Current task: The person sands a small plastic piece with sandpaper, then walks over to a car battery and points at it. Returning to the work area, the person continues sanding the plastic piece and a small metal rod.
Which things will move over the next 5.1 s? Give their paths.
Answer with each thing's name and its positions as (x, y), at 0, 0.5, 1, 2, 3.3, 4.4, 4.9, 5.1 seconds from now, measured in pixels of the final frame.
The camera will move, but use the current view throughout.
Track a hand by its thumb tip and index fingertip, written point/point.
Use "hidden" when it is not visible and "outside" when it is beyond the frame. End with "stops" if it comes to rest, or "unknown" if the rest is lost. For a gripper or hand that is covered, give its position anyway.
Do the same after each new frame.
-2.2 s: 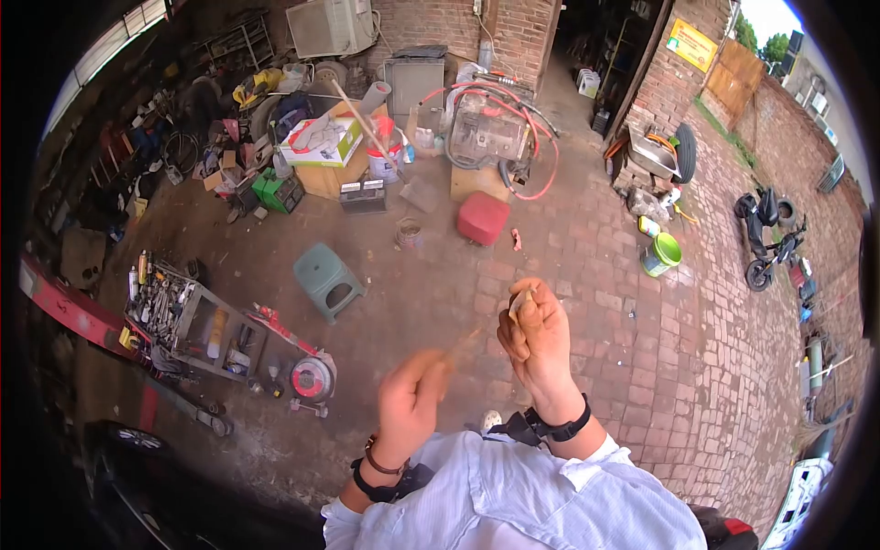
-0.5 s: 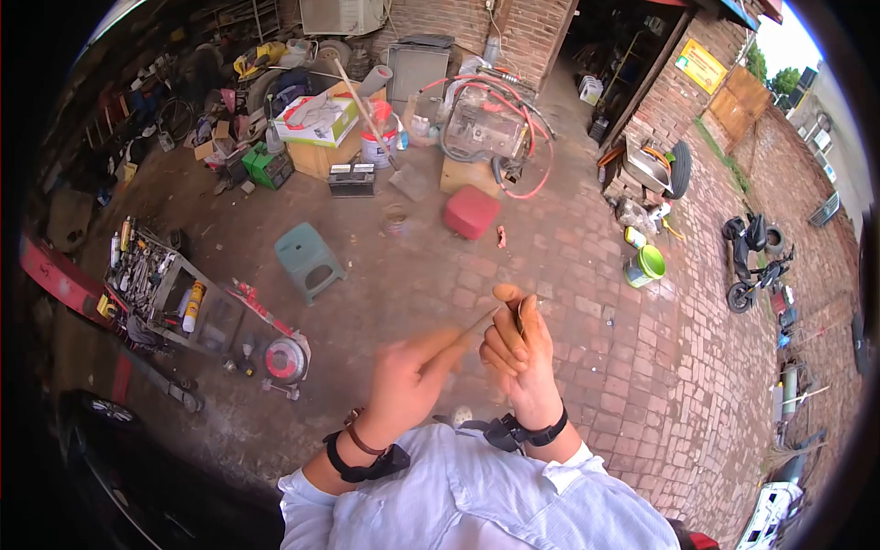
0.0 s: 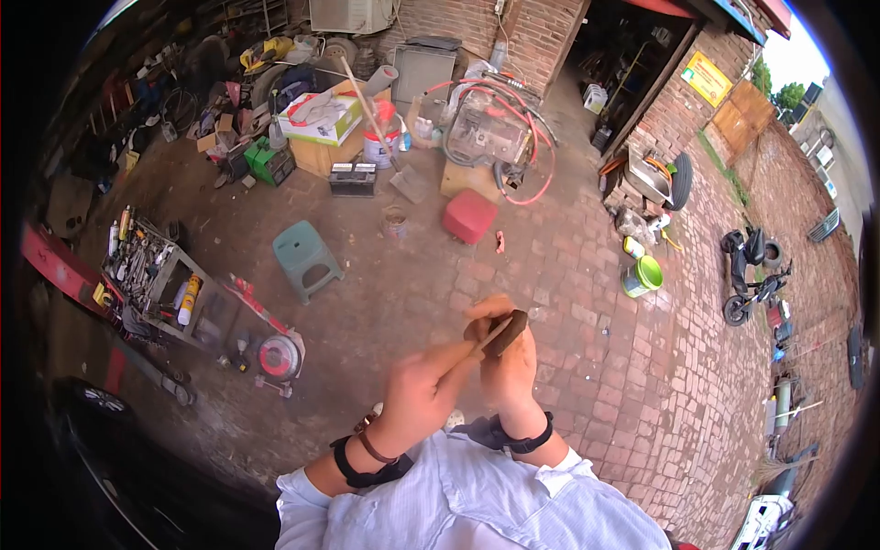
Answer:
small flat brown piece: (506, 334) (520, 332) (522, 341) (514, 298) (502, 335) (480, 338) (470, 355) (472, 334)
thin pale stick: (485, 340) (503, 340) (503, 344) (486, 318) (472, 343) (454, 336) (459, 346) (456, 349)
left hand: (467, 361)/(472, 349) (479, 357)/(480, 348) (476, 357)/(484, 381) (470, 318)/(469, 310) (458, 360)/(455, 346) (447, 361)/(460, 372) (446, 365)/(450, 361) (450, 368)/(451, 359)
right hand: (510, 323)/(467, 318) (532, 325)/(502, 318) (536, 332)/(517, 323) (526, 292)/(521, 293) (500, 331)/(501, 311) (481, 324)/(484, 324) (475, 341)/(482, 333) (475, 329)/(482, 323)

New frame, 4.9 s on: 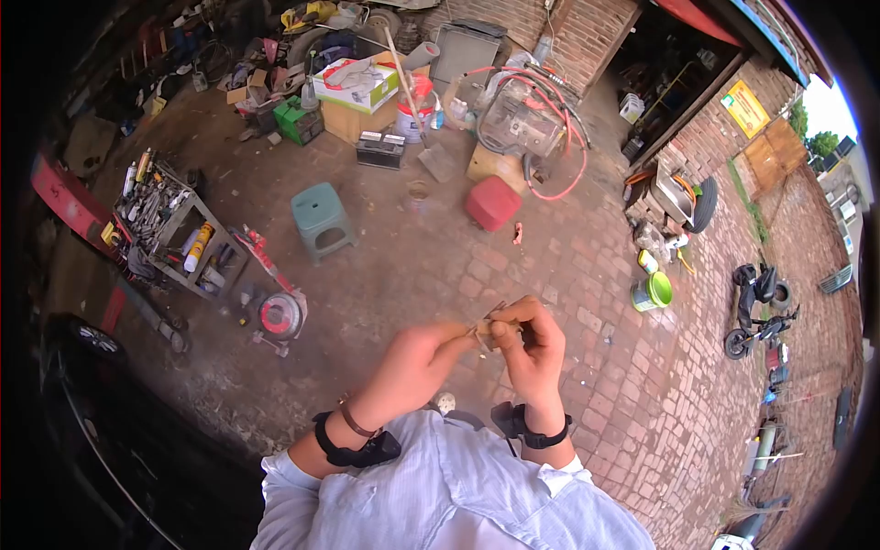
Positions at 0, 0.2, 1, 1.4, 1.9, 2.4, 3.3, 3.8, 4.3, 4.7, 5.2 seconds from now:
small flat brown piece: (490, 334) (496, 313) (473, 328) (499, 307) (520, 300) (466, 339) (491, 337) (485, 318) (486, 333) (456, 346) (469, 320)
thin pale stick: (480, 323) (476, 325) (468, 321) (473, 321) (472, 327) (461, 329) (468, 339) (493, 350) (466, 342) (458, 339) (451, 328)
left hand: (464, 340)/(468, 337) (467, 345)/(470, 335) (457, 339)/(453, 332) (453, 346)/(453, 344) (444, 350)/(446, 339) (429, 352)/(440, 333) (452, 359)/(455, 347) (460, 370)/(463, 357) (449, 364)/(447, 350) (439, 358)/(442, 344) (430, 348)/(435, 332)
right hand: (497, 320)/(506, 313) (499, 308)/(508, 302) (470, 328)/(481, 326) (503, 297)/(510, 301) (523, 294)/(534, 302) (485, 320)/(494, 326) (495, 324)/(492, 313) (498, 309)/(511, 313) (480, 334)/(491, 339) (461, 340)/(475, 344) (469, 316)/(486, 316)

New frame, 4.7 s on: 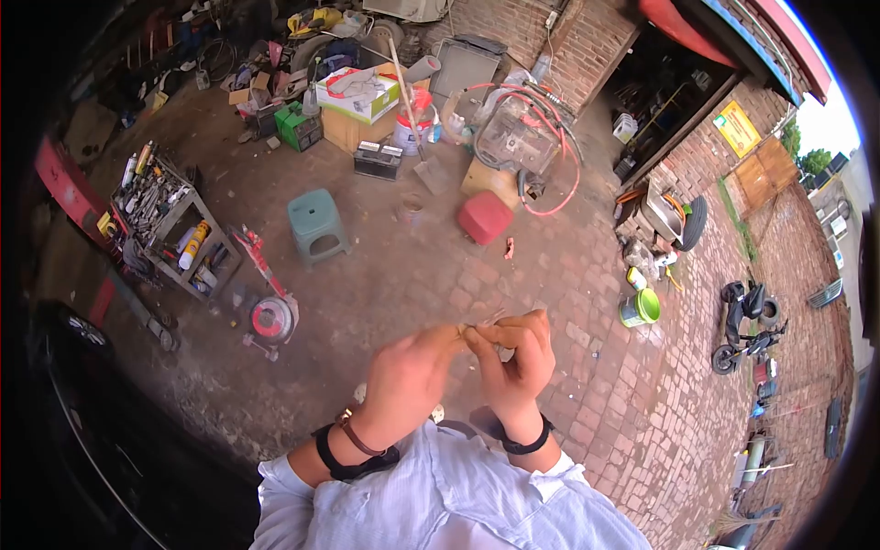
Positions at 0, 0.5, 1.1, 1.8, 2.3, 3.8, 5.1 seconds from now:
small flat brown piece: (470, 334) (481, 312) (537, 294) (461, 312) (522, 280) (495, 337) (487, 327)
thin pale stick: (472, 329) (465, 318) (468, 300) (466, 302) (458, 311) (474, 324) (462, 315)
left hand: (453, 346)/(457, 333) (444, 337)/(450, 322) (438, 320)/(442, 321) (438, 319)/(440, 348) (430, 324)/(436, 356) (449, 343)/(446, 368) (440, 329)/(442, 341)
right hand: (474, 330)/(489, 332) (481, 308)/(498, 307) (529, 291)/(550, 298) (461, 309)/(474, 316) (526, 271)/(531, 274) (490, 323)/(494, 321) (483, 317)/(487, 320)

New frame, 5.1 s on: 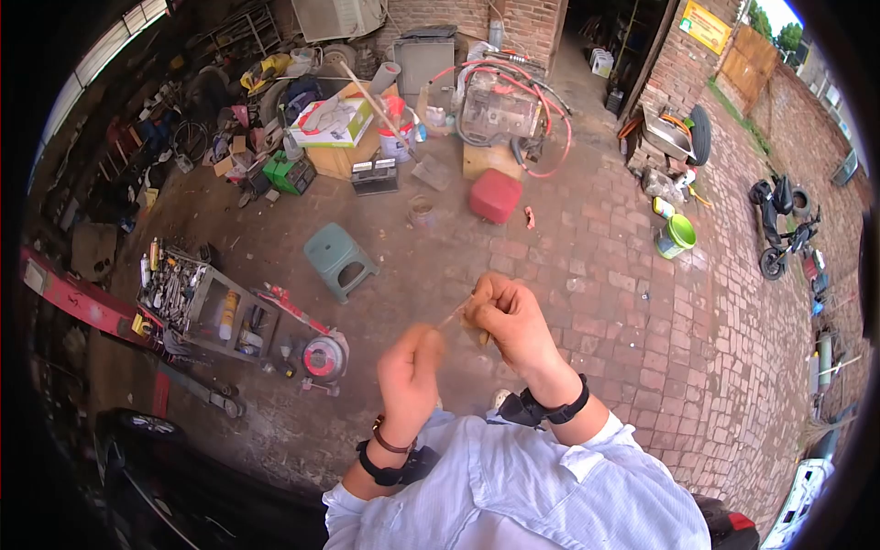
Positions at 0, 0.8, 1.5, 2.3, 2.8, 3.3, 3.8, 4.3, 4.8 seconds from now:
small flat brown piece: (477, 320) (476, 305) (496, 268) (439, 327) (432, 313) (457, 274) (448, 270) (372, 295) (396, 233)
thin pale stick: (452, 315) (443, 295) (462, 314) (435, 309) (419, 317) (424, 310) (390, 303) (342, 294) (385, 226)
left hand: (433, 335)/(440, 345) (419, 311)/(434, 341) (440, 334)/(442, 356) (416, 338)/(418, 345) (405, 337)/(407, 345) (408, 335)/(415, 351) (370, 320)/(376, 353) (310, 296)/(332, 331) (320, 230)/(332, 239)
right hand: (470, 312)/(475, 314) (471, 289)/(472, 288) (487, 258)/(508, 267) (431, 312)/(456, 320) (417, 304)/(445, 311) (455, 259)/(477, 270) (447, 251)/(465, 259) (367, 277)/(373, 279) (399, 222)/(395, 227)

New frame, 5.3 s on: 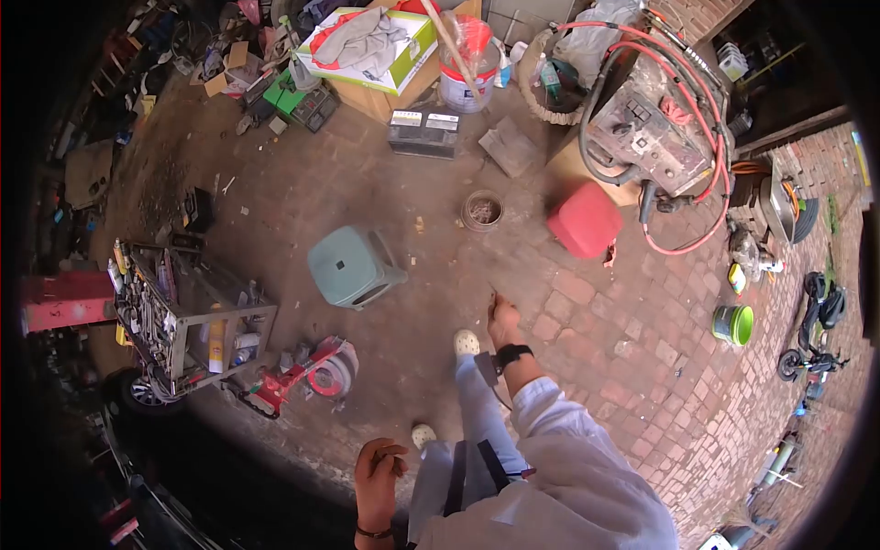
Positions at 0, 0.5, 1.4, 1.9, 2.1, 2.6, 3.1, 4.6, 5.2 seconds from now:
left hand: (391, 461)/(392, 444) (422, 439)/(424, 428) outside outside outside outside outside outside outside
right hand: (498, 292)/(501, 296) (483, 298)/(482, 305) outside outside outside outside outside outside outside

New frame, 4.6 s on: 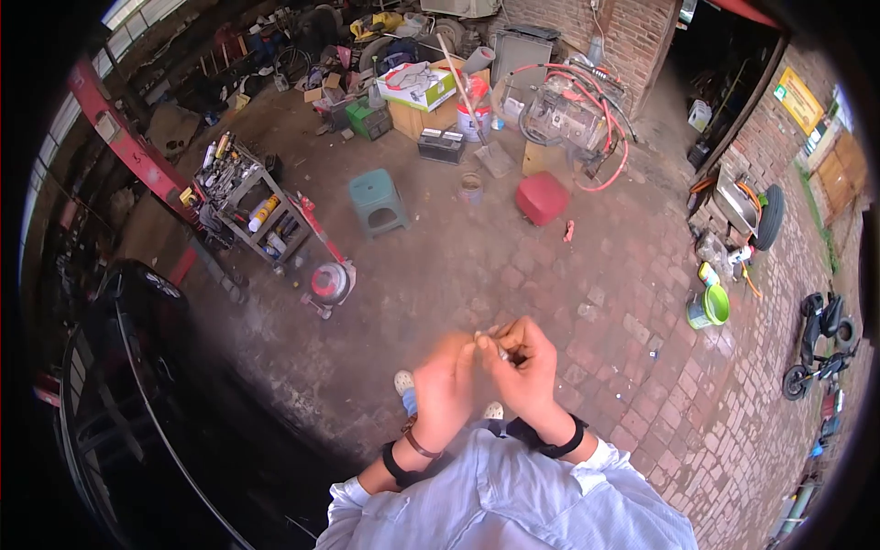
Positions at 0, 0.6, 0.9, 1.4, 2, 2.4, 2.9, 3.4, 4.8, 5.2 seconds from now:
small flat brown piece: (485, 340) (514, 314) (545, 279) (502, 324) (508, 318) (513, 320) (542, 277) (504, 331) (531, 313) (522, 306)
left hand: (469, 344)/(473, 344) (492, 331)/(494, 333) (475, 323)/(486, 333) (478, 319)/(483, 326) (480, 325)/(485, 334) (487, 325)/(492, 334) (497, 341)/(500, 344) (479, 320)/(489, 336) (491, 315)/(504, 336) (495, 318)/(509, 335)
right hand: (480, 338)/(501, 347) (509, 318)/(527, 332) (546, 273)/(560, 291) (504, 318)/(519, 327) (520, 313)/(530, 323) (522, 317)/(536, 335) (549, 272)/(561, 293) (509, 329)/(534, 340) (535, 293)/(553, 307) (520, 291)/(532, 308)

